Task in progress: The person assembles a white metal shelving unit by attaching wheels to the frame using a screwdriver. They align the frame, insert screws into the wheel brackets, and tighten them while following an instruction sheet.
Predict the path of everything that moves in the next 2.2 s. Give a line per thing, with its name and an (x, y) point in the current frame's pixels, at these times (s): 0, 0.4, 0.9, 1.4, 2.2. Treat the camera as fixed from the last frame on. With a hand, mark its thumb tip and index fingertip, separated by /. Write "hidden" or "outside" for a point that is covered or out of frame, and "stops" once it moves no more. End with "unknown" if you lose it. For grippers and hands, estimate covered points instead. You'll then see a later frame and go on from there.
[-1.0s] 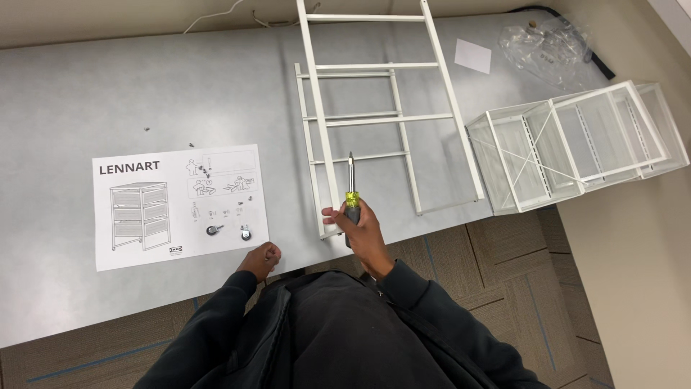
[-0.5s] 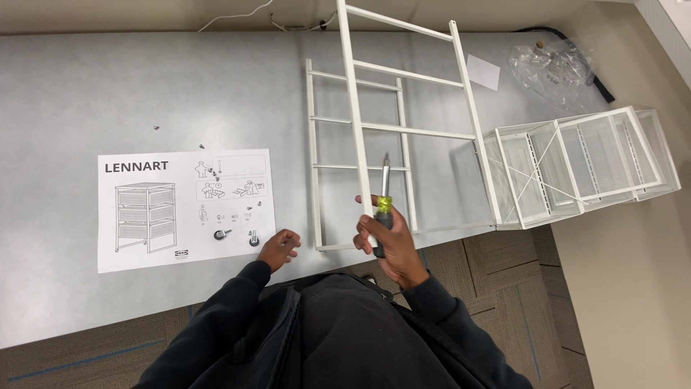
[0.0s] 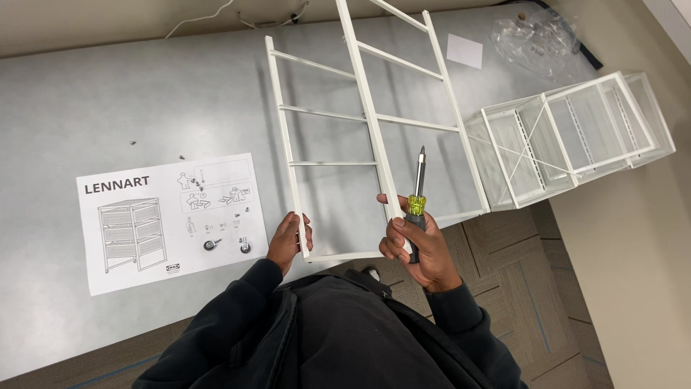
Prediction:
screwdriver with yellow and gray handle: (416, 206) (406, 215) (353, 212) (336, 205) (505, 209)
left hand: (295, 215)/(308, 222) (297, 223)/(310, 227) (294, 225)/(298, 221) (284, 224)/(290, 217) (432, 173)/(417, 152)
right hand: (394, 223)/(382, 197) (386, 231)/(373, 205) (332, 225)/(326, 203) (318, 217)/(316, 201) (488, 207)/(483, 207)

